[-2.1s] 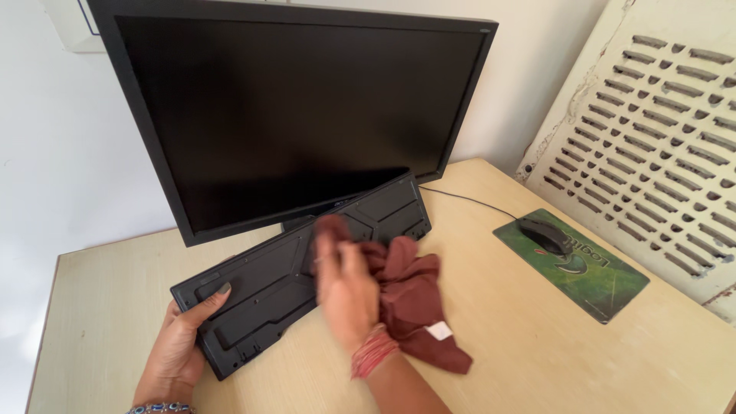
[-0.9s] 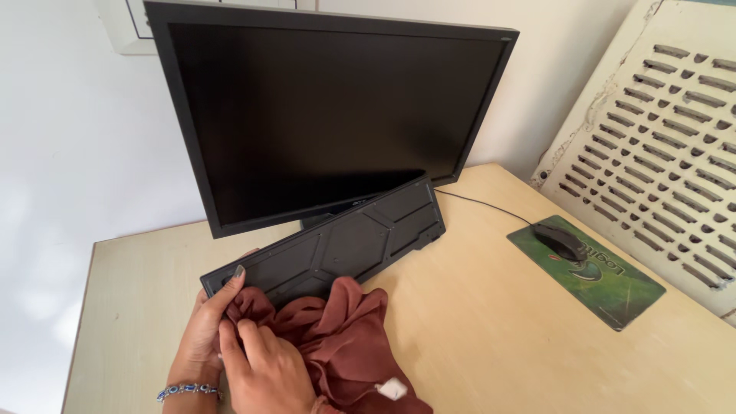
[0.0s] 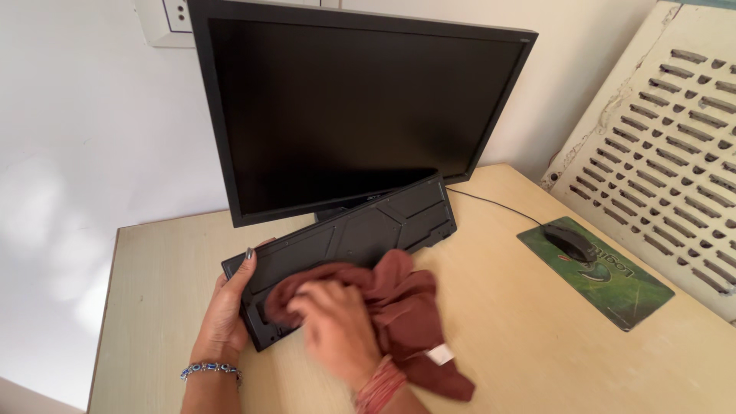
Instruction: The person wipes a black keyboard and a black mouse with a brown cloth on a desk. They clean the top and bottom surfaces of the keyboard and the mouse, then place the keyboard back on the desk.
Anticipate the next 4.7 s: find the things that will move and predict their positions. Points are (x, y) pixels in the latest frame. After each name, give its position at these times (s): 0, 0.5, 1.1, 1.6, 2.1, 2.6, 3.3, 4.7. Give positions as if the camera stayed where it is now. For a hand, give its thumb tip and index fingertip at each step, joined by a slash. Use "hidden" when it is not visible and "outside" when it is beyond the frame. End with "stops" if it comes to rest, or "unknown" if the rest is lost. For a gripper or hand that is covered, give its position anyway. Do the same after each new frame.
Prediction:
brown cloth: (389, 310) (365, 316) (380, 305) (399, 299) (420, 304) (383, 309) (378, 311) (406, 304)
right hand: (312, 318)/(299, 308) (275, 366)/(267, 360) (301, 337)/(297, 333) (308, 324)/(304, 298) (335, 296)/(333, 275) (291, 319)/(287, 306) (296, 326)/(289, 313) (328, 255)/(331, 245)

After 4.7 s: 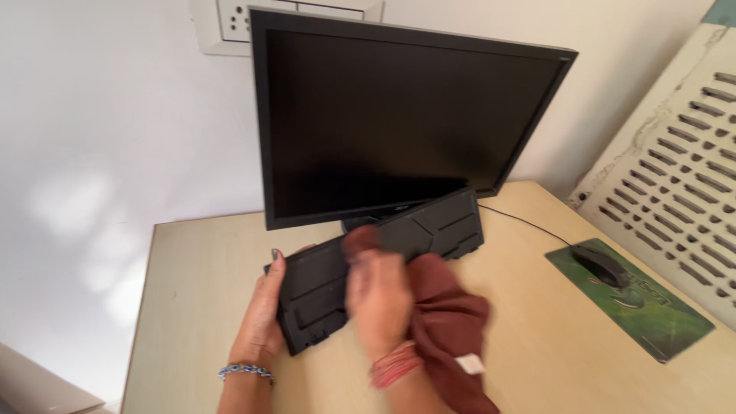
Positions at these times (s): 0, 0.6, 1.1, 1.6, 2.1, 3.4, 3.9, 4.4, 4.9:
brown cloth: (437, 320) (425, 320) (392, 326) (387, 332) (448, 331) (446, 326) (416, 325) (385, 337) (423, 328)
left hand: (278, 256)/(308, 255) (260, 252)/(304, 252) (255, 255)/(301, 258) (250, 254)/(299, 274) (260, 252)/(303, 256) (258, 249)/(308, 252) (249, 252)/(287, 254) (241, 255)/(289, 277) (245, 253)/(295, 257)
right hand: (361, 265)/(364, 256) (342, 273)/(338, 257) (297, 303)/(295, 287) (284, 317)/(288, 298) (366, 274)/(371, 265) (366, 268)/(370, 264) (328, 283)/(331, 279) (275, 321)/(278, 312) (329, 284)/(332, 280)

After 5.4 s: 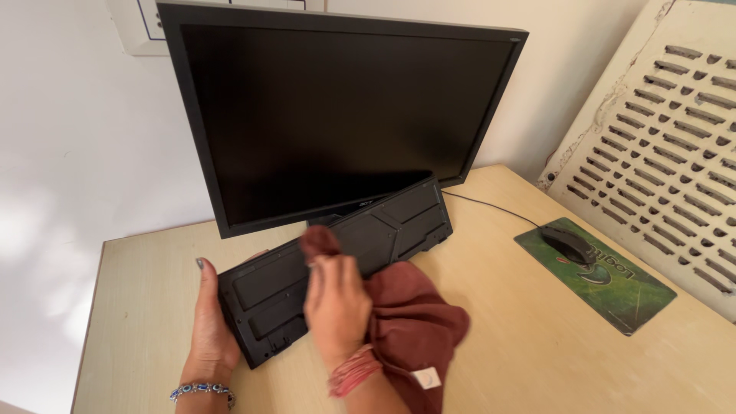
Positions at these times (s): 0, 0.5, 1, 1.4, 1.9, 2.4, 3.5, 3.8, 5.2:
brown cloth: (407, 322) (356, 334) (431, 323) (364, 333) (372, 328) (414, 326) (419, 325) (356, 333) (368, 331)
left hand: (200, 261)/(257, 259) (197, 257)/(253, 273) (206, 260)/(263, 261) (200, 261)/(247, 264) (205, 266)/(249, 270) (206, 260)/(260, 259) (211, 262)/(261, 262) (206, 254)/(258, 271) (206, 261)/(253, 262)
right hand: (316, 267)/(321, 263) (240, 324)/(247, 315) (351, 262)/(358, 256) (258, 306)/(266, 301) (265, 305)/(267, 298) (328, 262)/(334, 261) (330, 264)/(335, 258) (239, 323)/(245, 310) (258, 313)/(264, 306)

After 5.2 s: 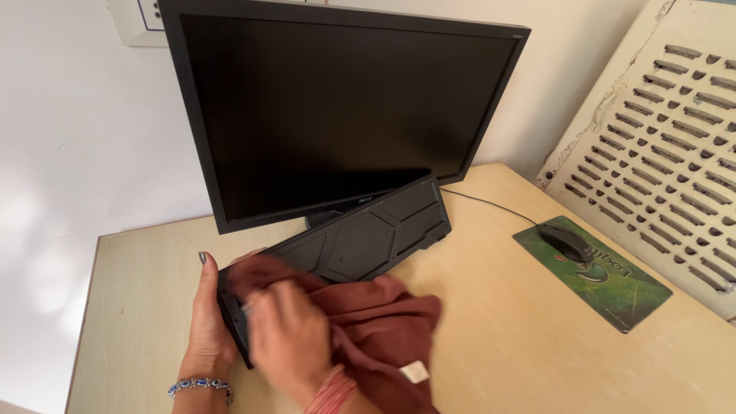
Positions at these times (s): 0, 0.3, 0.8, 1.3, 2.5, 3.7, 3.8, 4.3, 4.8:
brown cloth: (366, 328) (387, 323) (356, 329) (396, 327) (371, 326) (379, 321) (363, 324) (419, 313) (446, 297)
left hand: (202, 257)/(250, 258) (199, 260)/(250, 258) (201, 253)/(257, 272) (202, 258)/(255, 257) (211, 261)/(245, 265) (233, 263)/(252, 263) (231, 260)/(246, 265) (234, 262)/(256, 257) (247, 268)/(259, 258)
right hand: (255, 310)/(261, 302) (292, 269)/(297, 272) (247, 306)/(253, 302) (291, 280)/(296, 277) (263, 289)/(271, 286) (275, 290)/(279, 282) (248, 307)/(255, 298) (330, 256)/(333, 251) (372, 233)/(375, 230)

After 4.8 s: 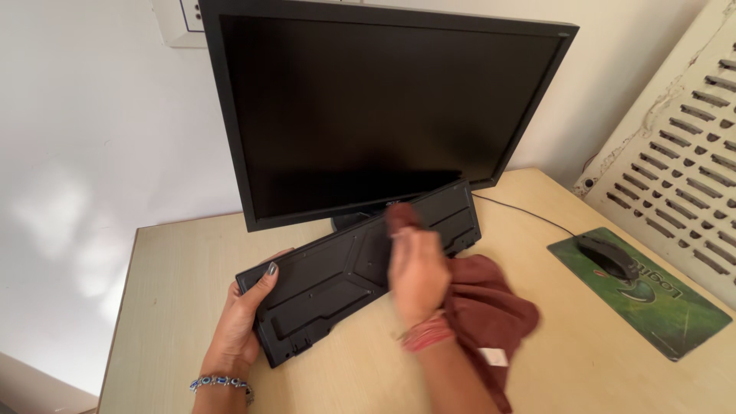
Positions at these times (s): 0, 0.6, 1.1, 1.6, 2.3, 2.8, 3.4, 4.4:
black keyboard: (363, 267) (361, 268) (392, 277) (399, 285) (405, 312) (406, 324) (410, 316) (391, 304)
brown cloth: (477, 308) (499, 308) (492, 322) (515, 324) (592, 349) (516, 377) (467, 395) (652, 361)
left hand: (277, 266)/(289, 257) (293, 286)/(289, 258) (314, 332)/(316, 294) (324, 356)/(325, 325) (320, 394)/(314, 327) outside/(315, 329) outside/(286, 318) (305, 387)/(274, 300)
right hand: (401, 237)/(404, 234) (409, 263)/(408, 253) (521, 307)/(521, 296) (571, 331)/(567, 321) (706, 399)/(702, 386) (415, 377)/(411, 361) (338, 368)/(339, 355) (687, 323)/(676, 315)

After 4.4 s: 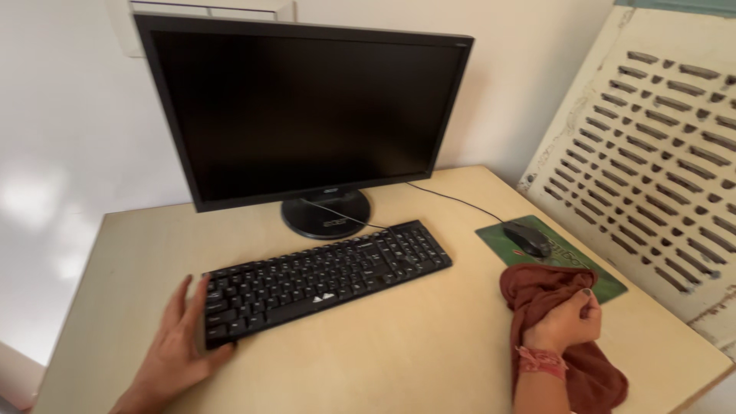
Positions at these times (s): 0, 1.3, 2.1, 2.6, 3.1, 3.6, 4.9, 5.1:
black keyboard: (327, 282) (338, 270) stops
brown cloth: (558, 328) (557, 322) (566, 341) (562, 342) (552, 310) (548, 323) (542, 318) (545, 328)
black wired mouse: (527, 238) (539, 230) (506, 259) (486, 287) (466, 256) (484, 261) (478, 273) (489, 272)
left hand: (232, 347)/(204, 269) (548, 254)/(544, 217) (523, 275)/(520, 262) (499, 307)/(473, 253) (462, 248)/(466, 232) (483, 254)/(491, 240) (479, 251)/(488, 242) (492, 261)/(506, 252)
right hand: (585, 291)/(579, 286) (601, 315)/(592, 310) (594, 294)/(587, 290) (547, 265)/(543, 264) (477, 252)/(482, 235) (514, 251)/(518, 235) (497, 263)/(504, 243) (521, 256)/(504, 250)

